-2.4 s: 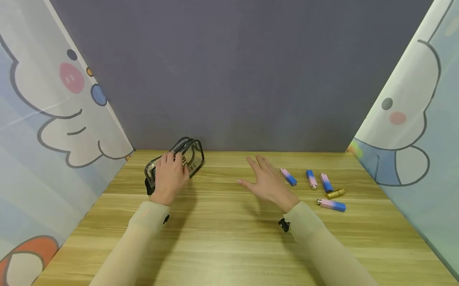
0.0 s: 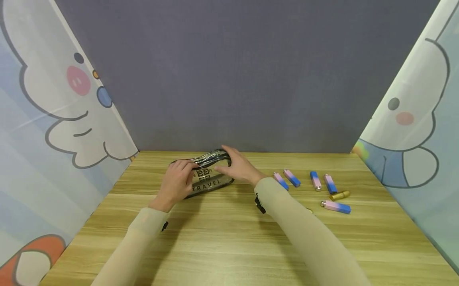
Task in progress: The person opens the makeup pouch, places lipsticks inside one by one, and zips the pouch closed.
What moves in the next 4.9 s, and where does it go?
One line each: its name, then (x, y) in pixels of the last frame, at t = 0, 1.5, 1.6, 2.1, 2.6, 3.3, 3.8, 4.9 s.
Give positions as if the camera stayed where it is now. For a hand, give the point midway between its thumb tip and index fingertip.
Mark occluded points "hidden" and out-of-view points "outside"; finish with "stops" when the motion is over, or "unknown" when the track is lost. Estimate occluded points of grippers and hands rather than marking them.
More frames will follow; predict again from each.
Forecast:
clear black-trimmed travel makeup pouch: (204, 174) (217, 175) (220, 175) (225, 176) (228, 177) (235, 177) stops
left hand: (192, 170) (194, 169) (196, 170) (202, 172) (206, 171) (213, 172) (204, 169) (200, 180)
right hand: (216, 157) (233, 161) (236, 162) (243, 165) (233, 172) (220, 174) stops

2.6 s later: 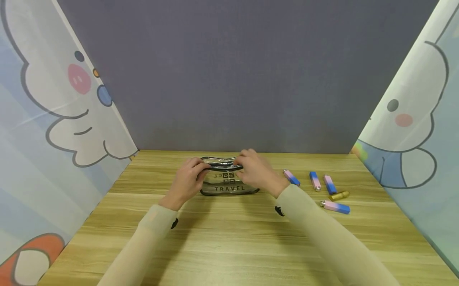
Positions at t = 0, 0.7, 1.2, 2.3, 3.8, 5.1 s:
left hand: (207, 171) (214, 171) (204, 169) (200, 179) (200, 180) (197, 176)
right hand: (234, 172) (221, 174) stops

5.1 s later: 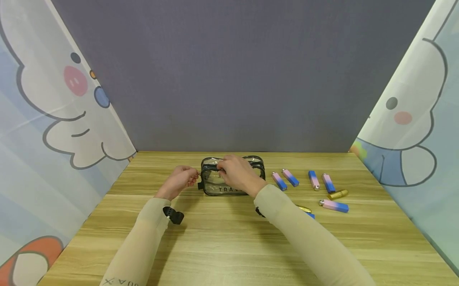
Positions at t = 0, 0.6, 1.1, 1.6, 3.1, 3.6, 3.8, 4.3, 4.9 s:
left hand: (195, 177) (195, 173) (196, 169) (197, 166) (202, 163) (203, 164) (201, 166) (205, 166) (207, 168)
right hand: (217, 174) (216, 174) (216, 174) (215, 174) (227, 174) stops

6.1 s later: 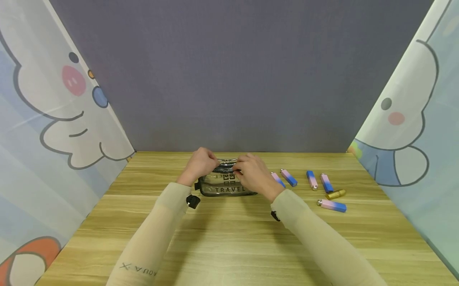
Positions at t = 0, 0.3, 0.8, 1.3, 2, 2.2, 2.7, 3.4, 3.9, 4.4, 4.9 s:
left hand: (212, 166) (216, 166) (221, 166) (222, 168) (222, 167) (224, 168) (231, 168) (232, 167) (227, 176) stops
right hand: (232, 175) (232, 175) (232, 175) (238, 173) (242, 172) (241, 173) (242, 174) (242, 172) stops

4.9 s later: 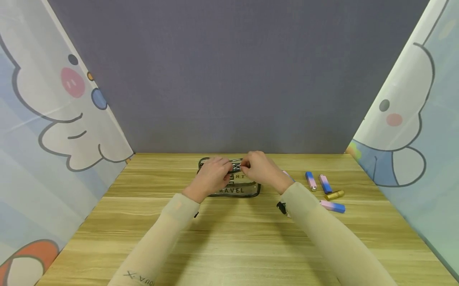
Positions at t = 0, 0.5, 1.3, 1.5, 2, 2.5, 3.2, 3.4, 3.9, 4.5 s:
left hand: (228, 175) (227, 176) (227, 176) (227, 176) (227, 177) (227, 176) (227, 176) (228, 176) (231, 177) (245, 172)
right hand: (240, 171) (240, 169) (242, 166) (243, 166) (242, 168) (244, 167) (253, 166) (256, 166) stops

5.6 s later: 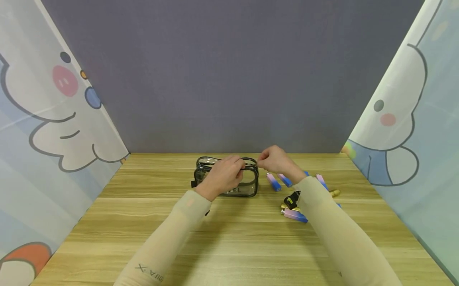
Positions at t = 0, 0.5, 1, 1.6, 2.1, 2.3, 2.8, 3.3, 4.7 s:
left hand: (241, 173) (241, 173) (241, 173) (241, 172) (241, 172) (241, 172) (241, 173) (241, 173) (219, 176)
right hand: (259, 166) (262, 169) (261, 173) (261, 176) (262, 180) stops

